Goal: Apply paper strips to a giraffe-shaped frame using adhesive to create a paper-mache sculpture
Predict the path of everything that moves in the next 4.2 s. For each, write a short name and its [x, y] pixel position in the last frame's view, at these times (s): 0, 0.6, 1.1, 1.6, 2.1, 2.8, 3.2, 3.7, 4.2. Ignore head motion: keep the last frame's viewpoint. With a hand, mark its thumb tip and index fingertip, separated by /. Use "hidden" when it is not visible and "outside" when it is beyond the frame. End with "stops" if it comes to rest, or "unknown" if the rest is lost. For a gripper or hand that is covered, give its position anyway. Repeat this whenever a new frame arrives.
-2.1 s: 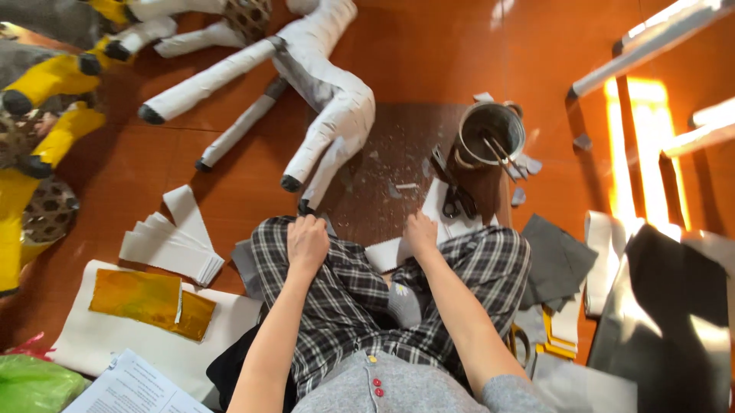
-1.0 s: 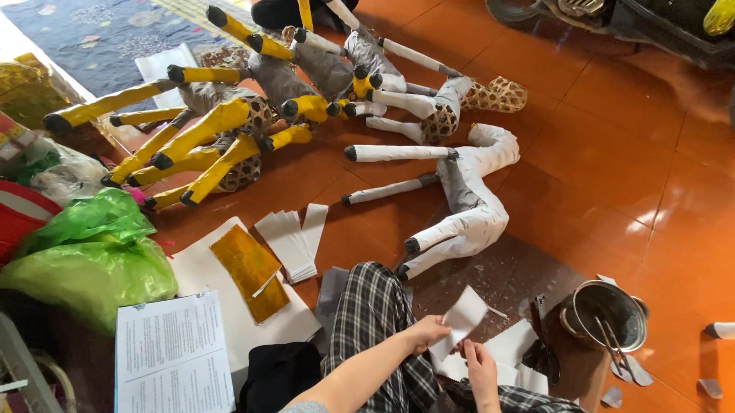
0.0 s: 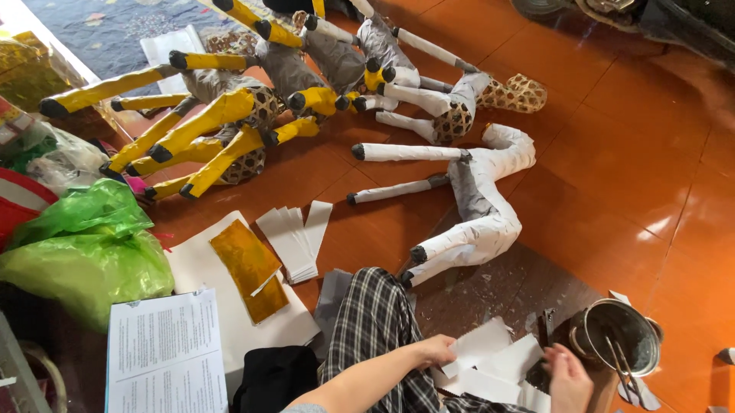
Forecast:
white paper strip: [478, 345] [465, 313] [461, 324] [461, 329] [464, 337] [466, 340] [468, 343] [468, 334] [474, 337]
thin wooden glue brush: [618, 367] [608, 343] [583, 339] [597, 348] [609, 356] [613, 360] [612, 365] [597, 368] [490, 340]
left hand: [454, 359]/[464, 357] [452, 323]/[449, 329] [449, 330]/[448, 337] [440, 338]/[448, 341] [442, 343]/[447, 347] [444, 347]/[452, 349] [445, 350]/[450, 354] [452, 346]/[459, 343] [463, 344]/[456, 345]
right hand: [561, 354]/[554, 346] [608, 367]/[618, 361] [578, 368]/[586, 364] [589, 379]/[584, 369] [589, 382]/[589, 383] [589, 383]/[594, 389] [593, 390]/[597, 392] [572, 403]/[572, 398] [498, 383]/[495, 367]

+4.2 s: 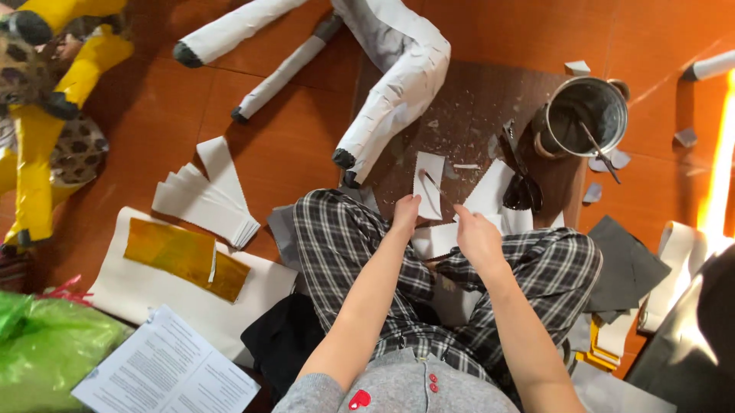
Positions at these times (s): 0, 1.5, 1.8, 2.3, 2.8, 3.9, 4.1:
white paper strip: [428, 186] [433, 191] [434, 190] [433, 188] [428, 184] [433, 216] [446, 228]
thin wooden glue brush: [440, 192] [449, 186] [456, 192] [468, 209] [446, 235] [589, 155] [589, 155]
left hand: [421, 197]/[416, 198] [426, 202]/[422, 203] [427, 202]/[423, 203] [426, 202]/[434, 198] [423, 193]/[430, 190] [420, 208]/[429, 203] [423, 219]/[430, 214]
right hand: [462, 222]/[455, 208] [461, 221]/[455, 204] [462, 223]/[457, 207] [476, 225]/[471, 211] [475, 269]/[471, 253] [446, 243]/[441, 236] [450, 252]/[447, 246]

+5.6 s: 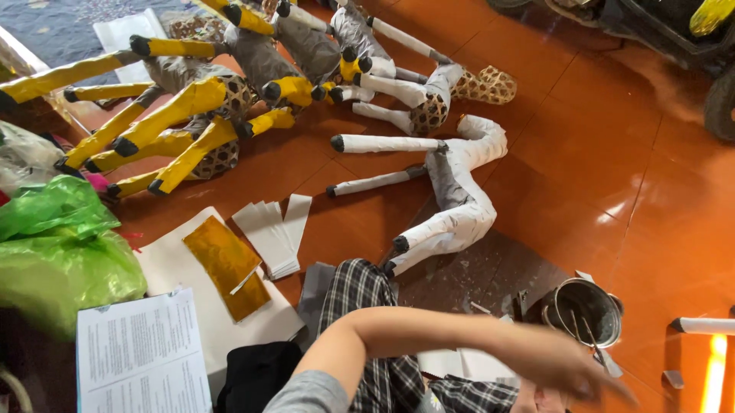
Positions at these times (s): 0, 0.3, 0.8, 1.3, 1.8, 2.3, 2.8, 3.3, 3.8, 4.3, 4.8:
white paper-covered giraffe frame: [457, 186] [459, 183] [462, 186] [548, 166] [520, 208] [519, 209] [526, 203] [526, 203] [526, 203] [532, 207] [538, 209]
white paper strip: [496, 365] [508, 351] [498, 345] [490, 360] [463, 386] [510, 282] [521, 233] [518, 229] [518, 231] [520, 232] [526, 232]
left hand: [574, 388]/[604, 400] [449, 239]/[450, 228] [428, 239]/[435, 217] [485, 245]/[477, 211] [467, 278]/[460, 257] [465, 268]/[448, 242] [517, 231]/[523, 205] [518, 214]/[529, 190] [519, 212]/[527, 186] [516, 216]/[512, 176] [514, 229]/[490, 183]
right hand: [528, 364]/[527, 369] [529, 358]/[528, 360] [519, 352]/[519, 352] [507, 371]/[506, 370] [496, 388]/[492, 384] [539, 243]/[542, 250] [550, 200]/[556, 205] [547, 200]/[556, 204] [549, 203]/[563, 181] [531, 245]/[565, 220] [486, 272]/[499, 254]

